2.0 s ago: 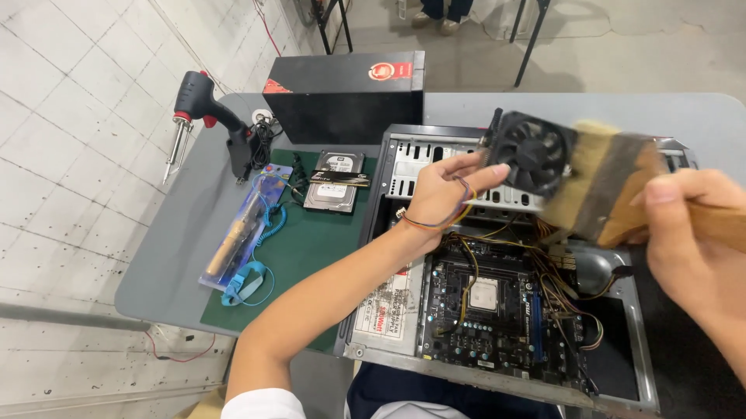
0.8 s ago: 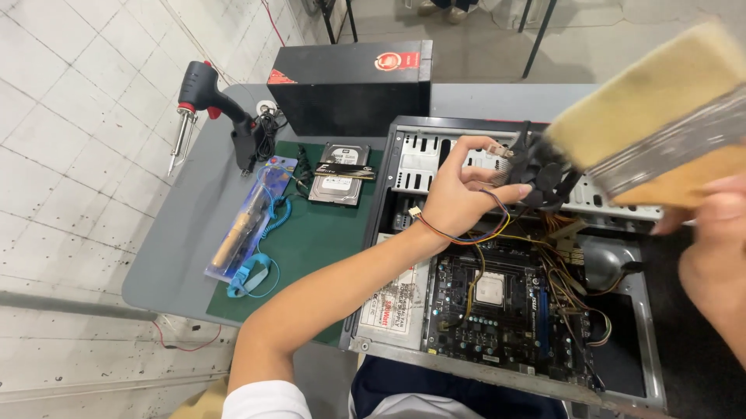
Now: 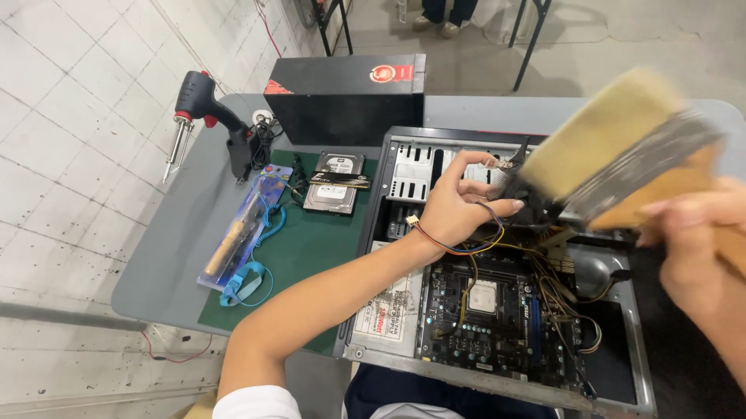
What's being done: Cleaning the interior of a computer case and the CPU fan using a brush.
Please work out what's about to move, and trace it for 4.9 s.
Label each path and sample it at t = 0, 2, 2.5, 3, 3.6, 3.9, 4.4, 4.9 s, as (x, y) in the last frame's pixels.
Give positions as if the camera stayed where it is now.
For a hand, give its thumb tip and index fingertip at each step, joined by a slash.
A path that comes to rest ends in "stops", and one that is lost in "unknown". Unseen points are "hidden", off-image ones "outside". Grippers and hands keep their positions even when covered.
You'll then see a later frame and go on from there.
black CPU fan with heatsink: (528, 196) (507, 138) (512, 146) (512, 141) (528, 174) (524, 169) (529, 178) (515, 167)
wide wooden-handled paintbrush: (647, 170) (660, 200) (676, 144) (615, 179) (669, 171) (655, 201) (683, 158) (600, 205)
left hand: (518, 207)/(497, 170) (482, 157)/(471, 149) (486, 161)/(480, 153) (498, 178)/(487, 153) (505, 183)/(492, 162) (501, 177)/(486, 158) (505, 185)/(488, 168) (501, 180)/(483, 164)
right hand: (670, 198)/(646, 201) (736, 196)/(737, 221) (725, 173)/(688, 188) (651, 203)/(638, 193) (707, 190)/(667, 208) (671, 202)/(675, 236) (679, 193)/(653, 212) (628, 205)/(609, 228)

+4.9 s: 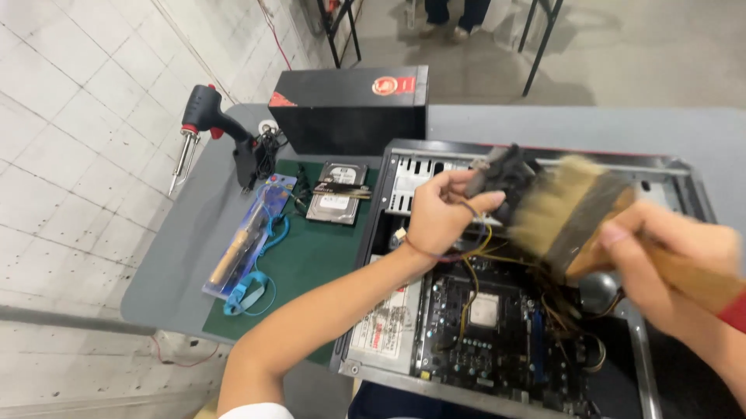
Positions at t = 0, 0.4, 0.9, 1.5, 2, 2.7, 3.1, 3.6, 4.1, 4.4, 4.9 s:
black CPU fan with heatsink: (511, 184) (511, 190) (499, 179) (505, 183) (521, 195) (490, 154) (517, 184) (511, 175) (517, 179) (513, 175) (499, 168)
wide wooden-handled paintbrush: (593, 226) (600, 226) (652, 172) (621, 188) (641, 173) (631, 174) (682, 155) (647, 195) (664, 159) (667, 184) (584, 226)
left hand: (496, 197)/(479, 179) (495, 197)/(484, 184) (473, 179)/(475, 181) (482, 183)/(471, 181) (496, 201)/(483, 187) (474, 169)/(463, 166) (498, 193)/(483, 181) (498, 187)/(482, 175) (493, 182)/(480, 170) (492, 179)/(479, 169) (496, 188)/(480, 177)
right hand: (621, 227)/(602, 249) (634, 226)/(621, 243) (676, 199)/(673, 187) (659, 197)/(651, 183) (637, 188)/(628, 197) (637, 203)/(621, 203) (637, 215)/(625, 217) (683, 207)/(665, 209) (715, 181)/(668, 185) (708, 217)/(661, 216) (651, 237)/(602, 241)

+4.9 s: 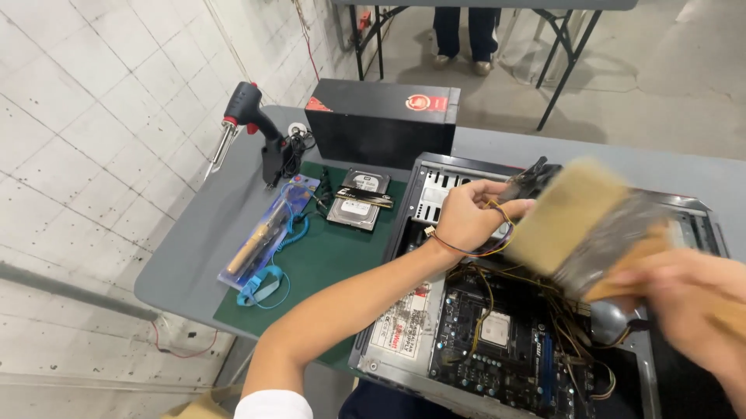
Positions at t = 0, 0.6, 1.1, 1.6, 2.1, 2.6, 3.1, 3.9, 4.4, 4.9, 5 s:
black CPU fan with heatsink: (533, 186) (535, 192) (545, 196) (554, 201) (548, 192) (531, 189) (538, 193) (549, 212) (540, 204) (536, 193) (548, 211)
wide wooden-handled paintbrush: (614, 247) (595, 246) (632, 245) (695, 206) (640, 242) (608, 245) (600, 255) (688, 222) (641, 257) (631, 230) (701, 203)
right hand: (681, 262)/(630, 264) (614, 268)/(587, 276) (689, 235)/(654, 256) (701, 240)/(683, 234) (690, 237)/(666, 246) (663, 244)/(629, 260) (653, 258)/(623, 273) (730, 249)/(700, 242) (705, 267)/(658, 279) (670, 235)/(634, 264) (718, 226)/(686, 229)

